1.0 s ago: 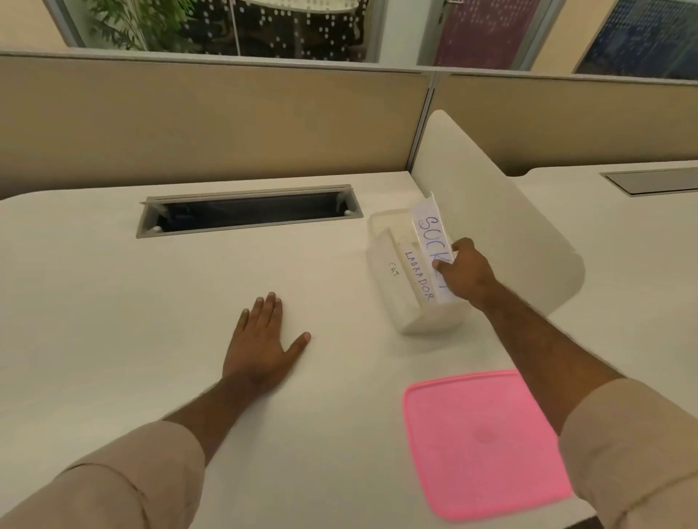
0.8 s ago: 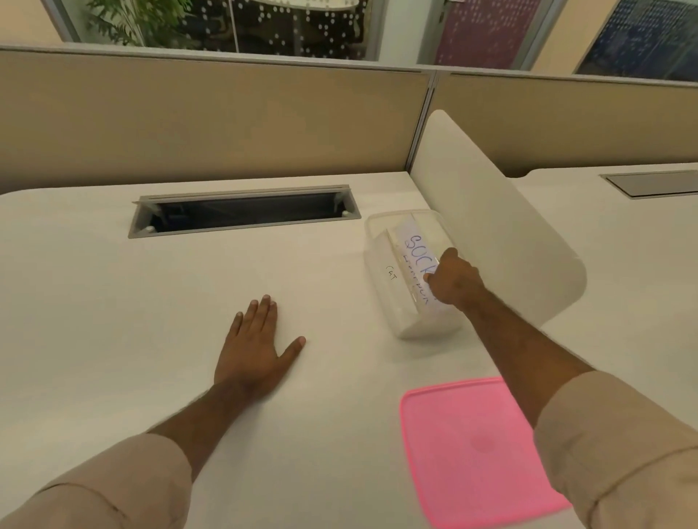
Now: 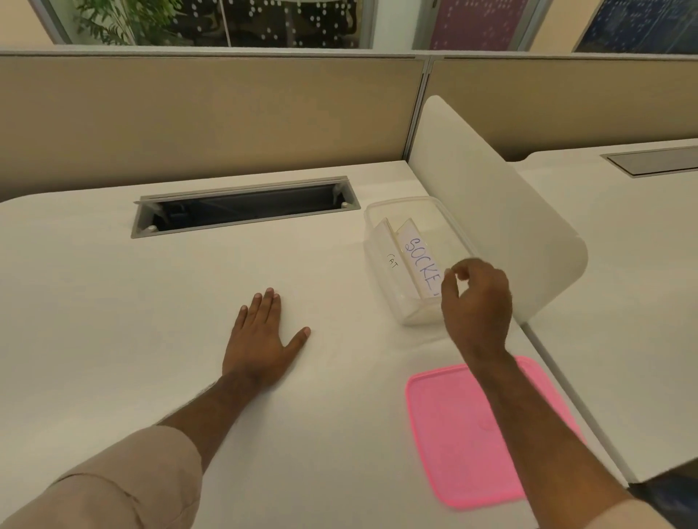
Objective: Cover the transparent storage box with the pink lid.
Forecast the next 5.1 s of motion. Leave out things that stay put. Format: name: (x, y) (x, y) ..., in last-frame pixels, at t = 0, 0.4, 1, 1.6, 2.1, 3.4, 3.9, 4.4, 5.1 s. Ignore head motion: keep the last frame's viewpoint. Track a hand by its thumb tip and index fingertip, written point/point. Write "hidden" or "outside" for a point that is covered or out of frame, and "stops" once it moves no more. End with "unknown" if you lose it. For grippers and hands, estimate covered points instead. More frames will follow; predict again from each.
pink plastic lid: (483, 432) (483, 432) (484, 409) (309, 356) (283, 297) (436, 244) (430, 245) stops
left hand: (303, 326)/(272, 292) (301, 329)/(272, 294) (283, 340)/(261, 313) (271, 353)/(288, 383) (255, 328)/(267, 321) (405, 249)/(379, 231) (397, 250)/(381, 244) (391, 256)/(390, 262) (390, 244)/(379, 246)
right hand: (453, 273)/(456, 274) (412, 386)/(432, 394) (397, 385)/(407, 390) (356, 304)/(348, 319) (380, 347)/(377, 333) (472, 242)/(469, 243) (462, 245)/(469, 239) (458, 246)/(468, 239) (446, 212)/(456, 225)

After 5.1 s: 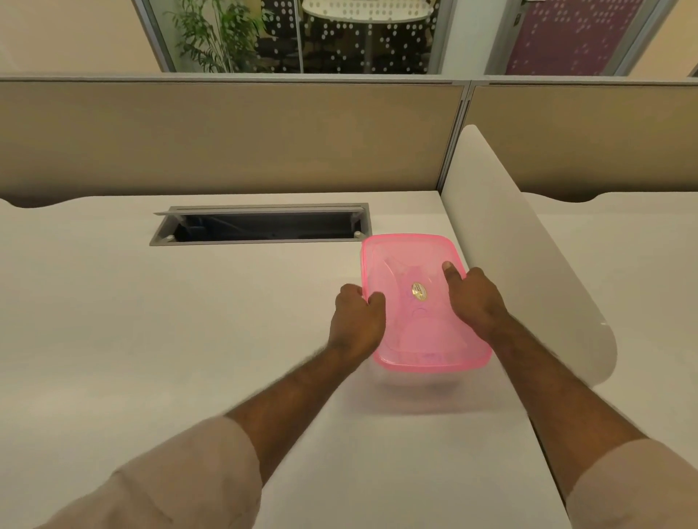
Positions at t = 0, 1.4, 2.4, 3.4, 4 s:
left hand: (373, 291)/(365, 290) (366, 233)/(369, 253) (369, 234)/(369, 257) (385, 321)/(373, 360) (386, 330)/(378, 356)
right hand: (450, 261)/(468, 276) (441, 222)/(441, 251) (439, 229)/(450, 257) (476, 292)/(471, 332) (478, 322)/(485, 356)

